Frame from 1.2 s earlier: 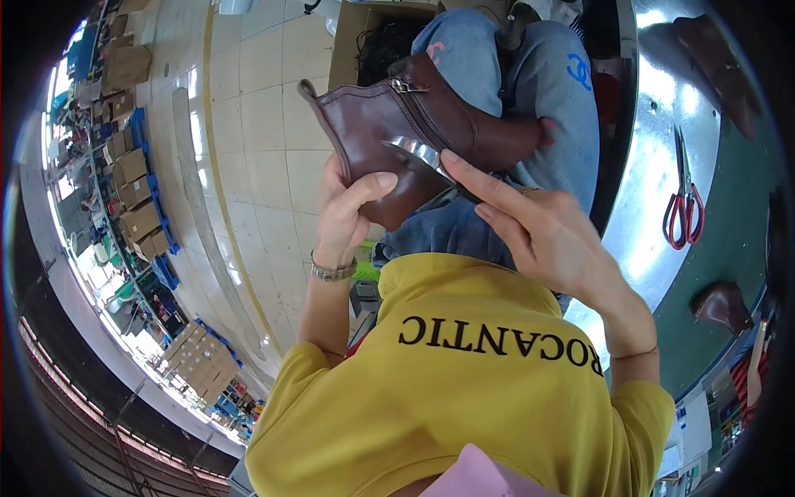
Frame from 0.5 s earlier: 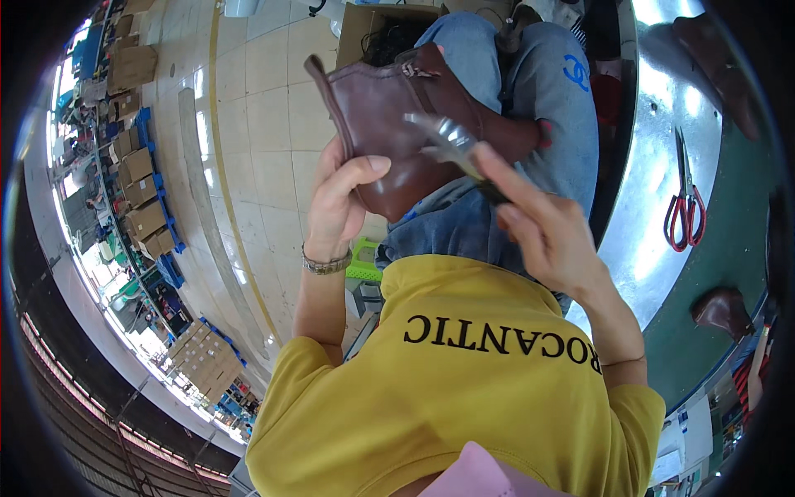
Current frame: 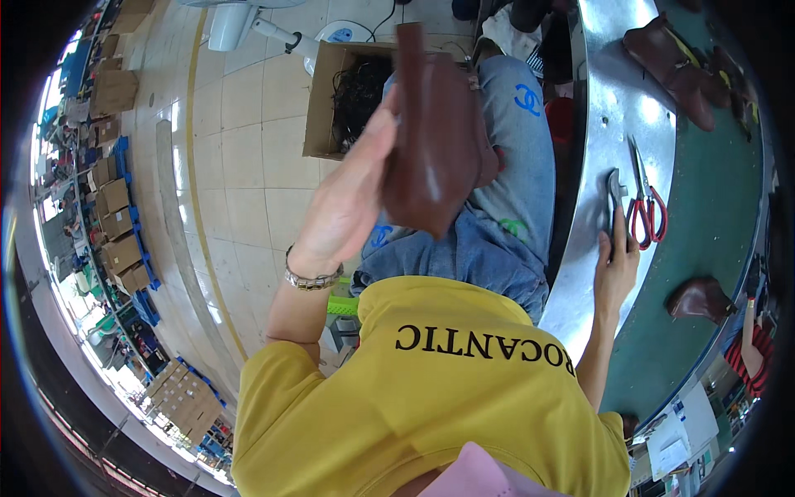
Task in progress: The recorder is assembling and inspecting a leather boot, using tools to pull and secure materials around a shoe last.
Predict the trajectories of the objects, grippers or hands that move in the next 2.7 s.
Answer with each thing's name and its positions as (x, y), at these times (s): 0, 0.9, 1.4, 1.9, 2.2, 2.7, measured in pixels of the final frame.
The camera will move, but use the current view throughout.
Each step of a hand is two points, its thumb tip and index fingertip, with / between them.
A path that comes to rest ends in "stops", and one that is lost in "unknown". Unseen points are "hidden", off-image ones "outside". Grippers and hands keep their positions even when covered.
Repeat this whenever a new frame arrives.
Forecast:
brown leather ankle boot: (432, 139) (477, 141) (469, 182) (610, 206) (737, 308) (715, 366)
left hand: (384, 111)/(417, 90) (496, 218)/(456, 122) (458, 206)/(442, 131) (553, 258)/(571, 167) (622, 349)/(669, 307) unknown
right hand: (607, 236)/(618, 209) (476, 208)/(506, 137) (483, 236)/(496, 184) (535, 239)/(602, 174) (637, 314)/(672, 315) (687, 277)/(698, 277)

